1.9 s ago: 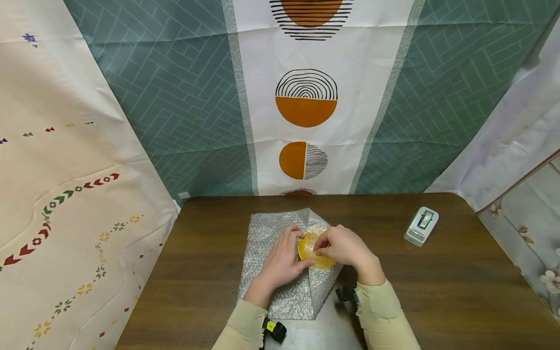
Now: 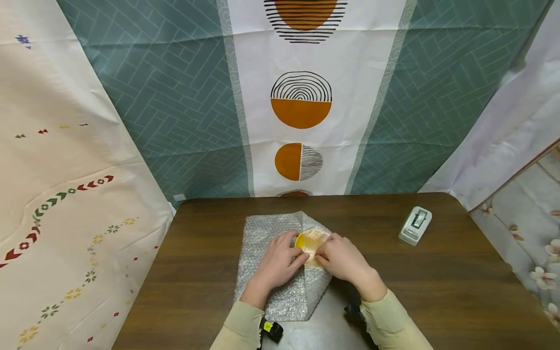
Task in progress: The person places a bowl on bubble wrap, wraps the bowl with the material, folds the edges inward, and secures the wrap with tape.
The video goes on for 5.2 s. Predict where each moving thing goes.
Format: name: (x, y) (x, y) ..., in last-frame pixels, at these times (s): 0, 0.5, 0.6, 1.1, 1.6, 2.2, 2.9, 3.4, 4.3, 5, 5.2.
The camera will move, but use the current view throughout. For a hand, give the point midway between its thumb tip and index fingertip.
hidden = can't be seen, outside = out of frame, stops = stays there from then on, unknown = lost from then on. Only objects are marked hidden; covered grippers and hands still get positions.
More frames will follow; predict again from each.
bubble wrap sheet: (291, 282) (291, 281) (291, 281) (287, 275) (279, 267) stops
yellow bowl: (312, 249) (313, 248) (312, 248) (313, 249) (312, 249) (312, 248) (312, 247) (311, 248) (309, 247) (304, 243) (303, 243)
left hand: (303, 257) (300, 256) (300, 255) (294, 245) (241, 224) (240, 226) (253, 234) (257, 230) (266, 224) (275, 225) (281, 228)
right hand: (315, 261) (313, 261) (313, 261) (313, 264) (313, 266) (313, 265) (313, 264) (312, 264) (309, 263) (301, 259) (301, 260)

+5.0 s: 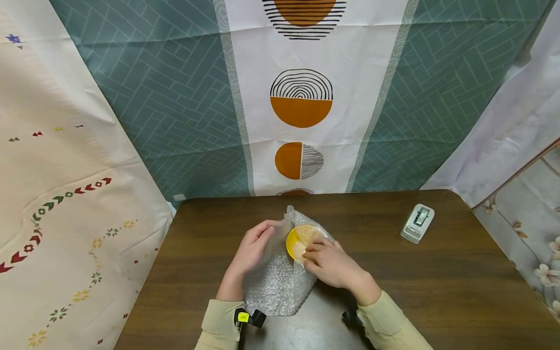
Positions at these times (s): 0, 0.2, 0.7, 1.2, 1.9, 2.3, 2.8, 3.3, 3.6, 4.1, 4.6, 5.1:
bubble wrap sheet: (283, 266) (284, 267) (287, 268) (291, 271) (294, 269) (306, 267) (303, 265) (302, 267) (303, 265) (302, 265) (301, 264) (297, 264)
left hand: (276, 227) (281, 229) (292, 239) (298, 243) (302, 248) (308, 254) (312, 257) (302, 258) (299, 260) (299, 259) (299, 260) (297, 254)
right hand: (302, 260) (302, 261) (302, 261) (303, 263) (314, 259) (321, 244) (314, 248) (312, 254) (316, 261) (311, 258) (304, 256) (300, 258)

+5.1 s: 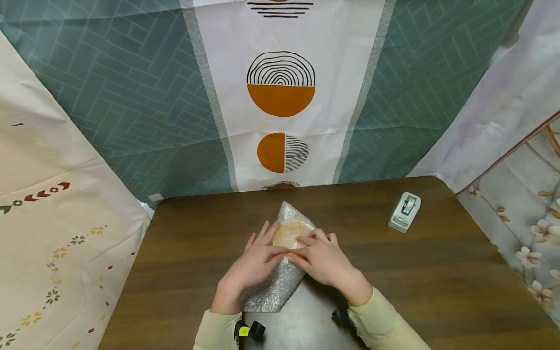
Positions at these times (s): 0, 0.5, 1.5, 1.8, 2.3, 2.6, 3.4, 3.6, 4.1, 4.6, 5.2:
bubble wrap sheet: (285, 262) (274, 262) (268, 262) (268, 262) (267, 262) (268, 261) (270, 260) (270, 261) (271, 259) (274, 257) (276, 256)
left hand: (284, 253) (255, 250) (230, 267) (229, 267) (226, 266) (228, 265) (223, 272) (223, 269) (220, 266) (227, 263) (233, 254)

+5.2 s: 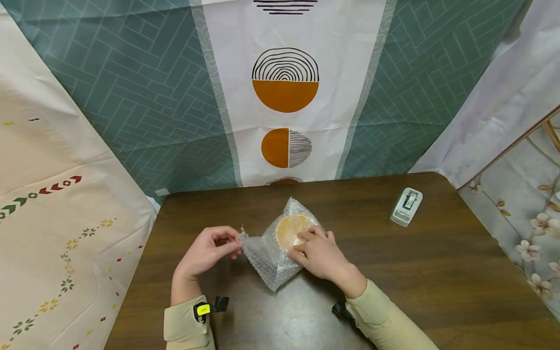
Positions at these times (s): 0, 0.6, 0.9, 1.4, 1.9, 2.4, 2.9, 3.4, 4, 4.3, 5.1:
bubble wrap sheet: (280, 248) (282, 246) (284, 245) (285, 243) (285, 245) (285, 243) (287, 242) (290, 242) stops
left hand: (238, 246) (249, 236) (255, 235) (264, 236) (272, 238) (276, 236) (277, 239) (285, 247) (286, 250) stops

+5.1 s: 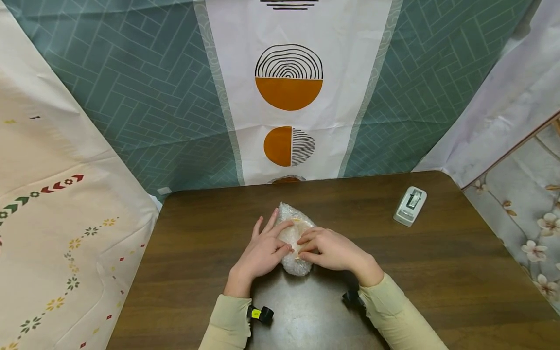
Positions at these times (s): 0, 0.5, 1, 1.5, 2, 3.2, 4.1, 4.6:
right hand: (297, 257) (316, 237) (410, 206) (406, 212) (404, 212) (412, 208) (408, 210) (408, 220)

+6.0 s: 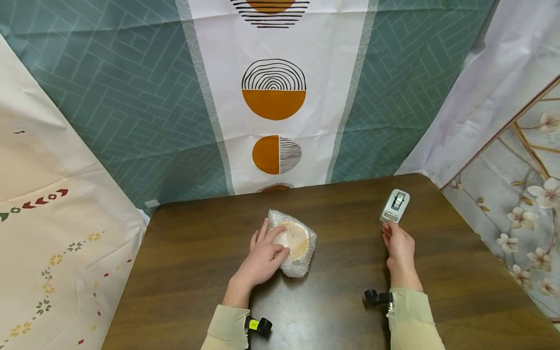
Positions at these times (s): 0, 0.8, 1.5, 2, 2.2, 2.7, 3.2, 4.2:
right hand: (386, 222) (382, 229) (385, 232) (386, 229) (384, 228) (385, 227) (386, 228) (386, 240)

